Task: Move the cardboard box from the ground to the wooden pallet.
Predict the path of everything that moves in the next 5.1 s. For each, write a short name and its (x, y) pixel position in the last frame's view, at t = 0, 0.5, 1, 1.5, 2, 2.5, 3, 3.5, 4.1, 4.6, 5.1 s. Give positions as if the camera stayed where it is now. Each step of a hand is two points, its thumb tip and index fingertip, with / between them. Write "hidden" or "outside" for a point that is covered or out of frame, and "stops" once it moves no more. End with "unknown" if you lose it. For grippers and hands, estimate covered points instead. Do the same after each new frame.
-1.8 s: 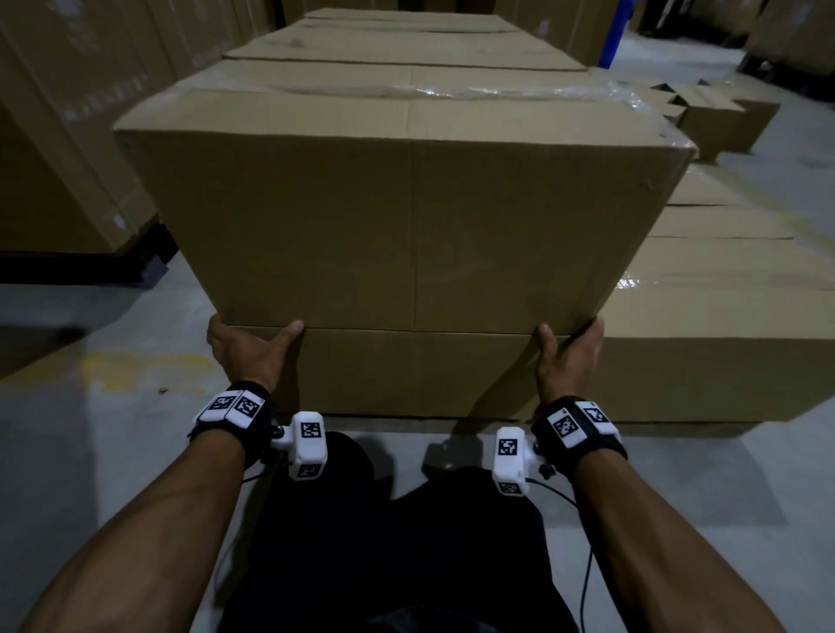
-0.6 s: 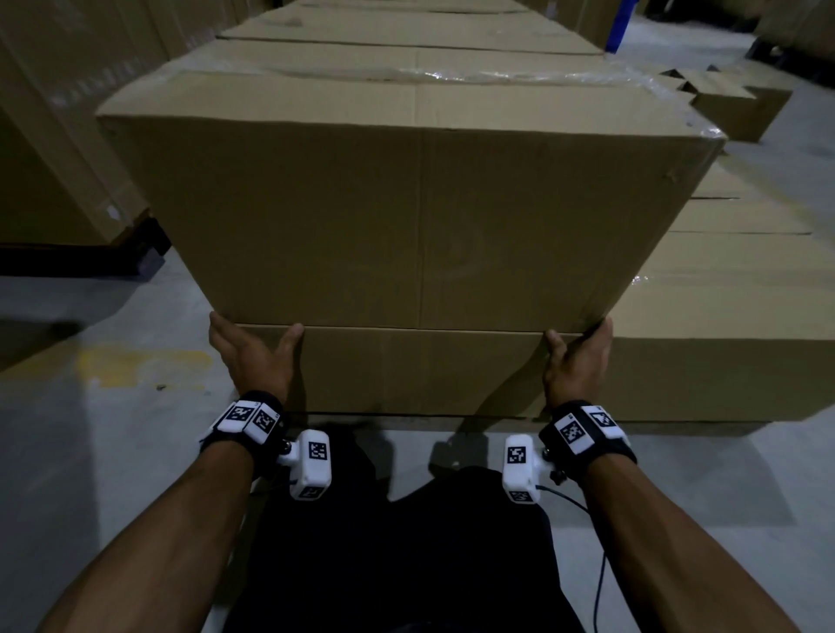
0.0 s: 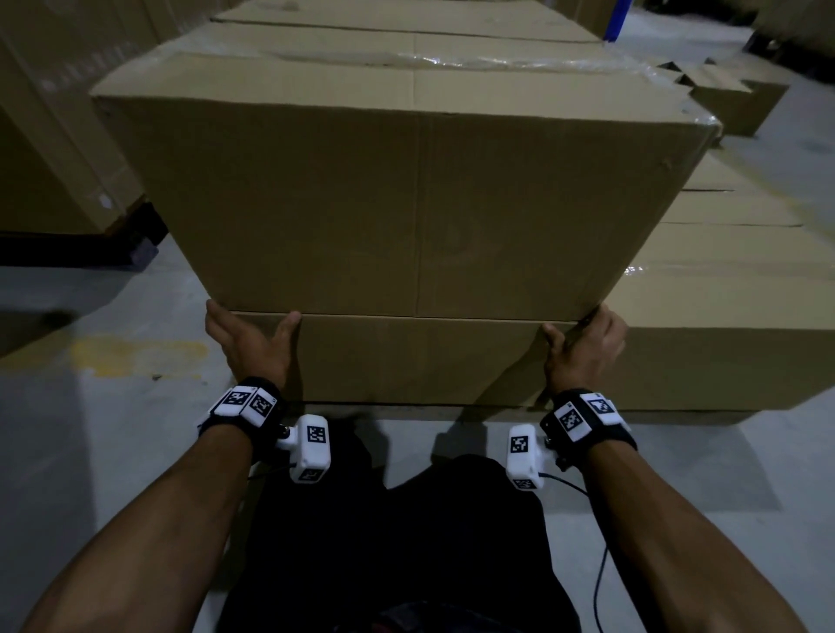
left hand: (293, 311)/(209, 301) (295, 309)/(210, 300) (294, 310)/(209, 300) (339, 345)/(282, 319) (499, 351)/(457, 306) outside outside outside outside/(807, 278) (669, 350)/(637, 293) (647, 345)/(615, 285)
right hand: (550, 326)/(592, 310) (551, 323)/(592, 308) (547, 325)/(589, 311) (537, 353)/(573, 323) (717, 374)/(719, 364) outside outside outside outside (785, 341)/(775, 286) (739, 342)/(739, 290)

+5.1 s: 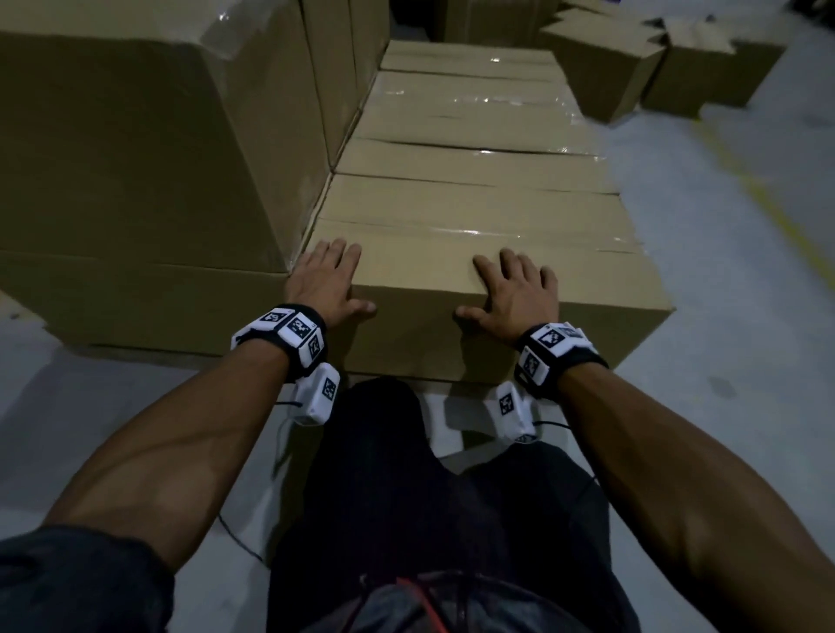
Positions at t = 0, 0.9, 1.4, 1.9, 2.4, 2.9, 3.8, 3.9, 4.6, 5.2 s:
left hand: (376, 305)/(353, 241) (348, 307)/(345, 238) (344, 307)/(344, 240) (339, 302)/(339, 237) (335, 301)/(337, 238) (369, 306)/(350, 241) (365, 305)/(349, 246) (378, 296)/(359, 263) outside outside
right hand: (459, 306)/(481, 253) (530, 315)/(557, 261) (529, 310)/(556, 258) (547, 319)/(581, 265) (545, 319)/(581, 265) (591, 321)/(682, 297) (594, 329)/(660, 306) (610, 331)/(667, 302) outside outside

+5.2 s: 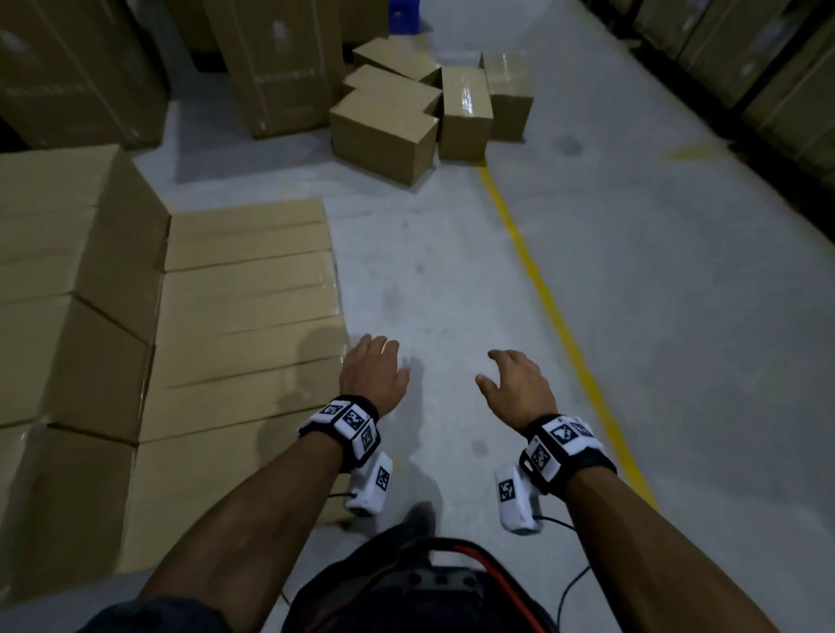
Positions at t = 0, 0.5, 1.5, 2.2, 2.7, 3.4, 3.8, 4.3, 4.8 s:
long taped cardboard box: (466, 111) (466, 111) (466, 111) (466, 111) (466, 111) (463, 110) (463, 113) (472, 70) outside
left hand: (404, 369)/(391, 347) (461, 204)/(449, 194) (480, 34)/(471, 35) outside (463, 31)/(451, 37) (456, 83)/(442, 84) (457, 88)/(443, 88) (466, 42)/(450, 38) outside
right hand: (480, 378)/(494, 356) (517, 213)/(523, 205) (519, 42)/(524, 45) (516, 4)/(521, 12) (495, 45)/(506, 53) (478, 87)/(490, 89) (477, 90)/(489, 87) (484, 42)/(499, 47) outside

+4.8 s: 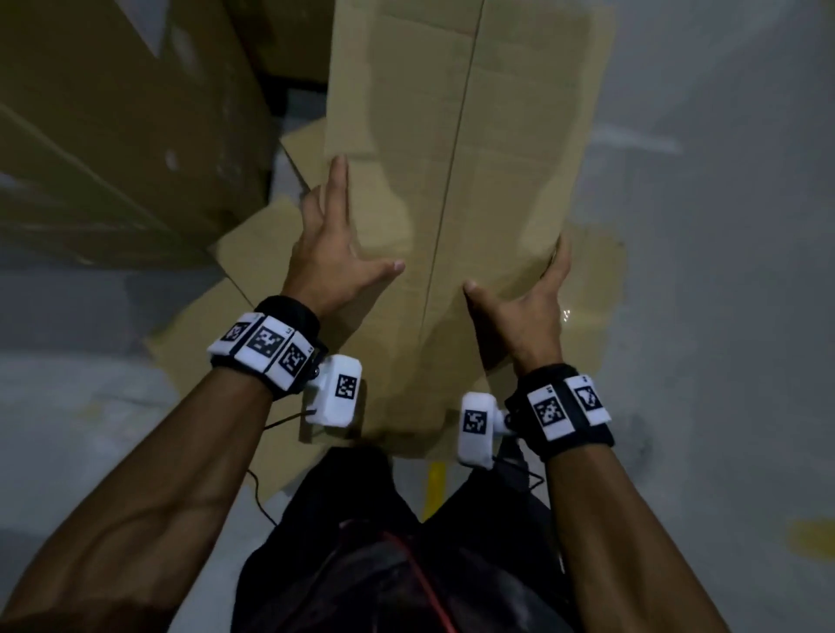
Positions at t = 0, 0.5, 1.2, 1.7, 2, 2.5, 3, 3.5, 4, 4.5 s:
long taped cardboard box: (444, 222) (159, 251) outside outside outside outside outside outside outside outside
left hand: (402, 260)/(336, 154) (137, 384)/outside unknown
right hand: (469, 280)/(568, 235) (287, 309)/(342, 90) outside unknown

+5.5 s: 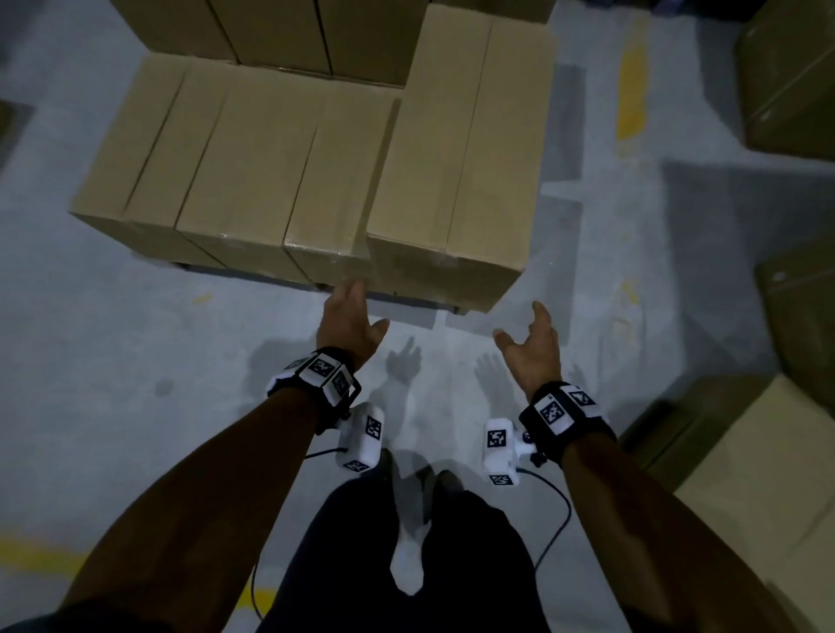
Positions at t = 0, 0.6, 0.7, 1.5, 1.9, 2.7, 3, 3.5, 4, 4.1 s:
long taped cardboard box: (463, 157) (456, 220) (459, 217) (470, 194) (473, 177) (476, 158) (477, 156) (478, 154) stops
left hand: (385, 322)/(363, 288) (400, 271)/(375, 246) (400, 270)/(375, 247) (409, 269)/(392, 253) (405, 267)/(391, 258) (402, 256)/(392, 255) (400, 256)/(391, 254) (401, 255)/(391, 255) (400, 253)/(392, 249) (401, 253)/(393, 248)
right hand: (497, 327)/(537, 300) (487, 286)/(513, 271) (488, 286)/(515, 272) (492, 278)/(510, 264) (494, 273)/(511, 257) (494, 263)/(502, 258) (492, 264)/(499, 260) (492, 268)/(499, 265) stops

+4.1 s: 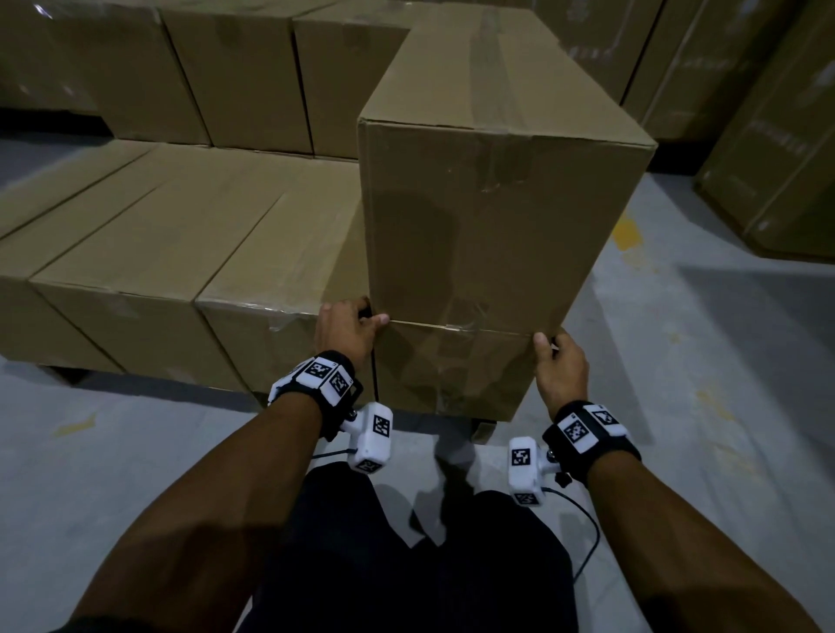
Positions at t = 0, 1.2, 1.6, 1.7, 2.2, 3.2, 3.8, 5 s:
long taped cardboard box: (493, 172) (479, 163) (479, 163) (479, 163) (479, 163) (489, 142) (491, 121) (497, 55)
left hand: (386, 314)/(374, 313) (376, 366)/(368, 331) (412, 171)/(394, 184) outside outside (459, 52)/(414, 45) (460, 56)/(417, 48) (457, 71)/(437, 59)
right hand: (541, 334)/(540, 336) (489, 388)/(508, 375) (661, 229)/(661, 229) outside/(802, 42) outside (536, 68)/(582, 68) (539, 72)/(584, 68) (558, 86)/(580, 90)

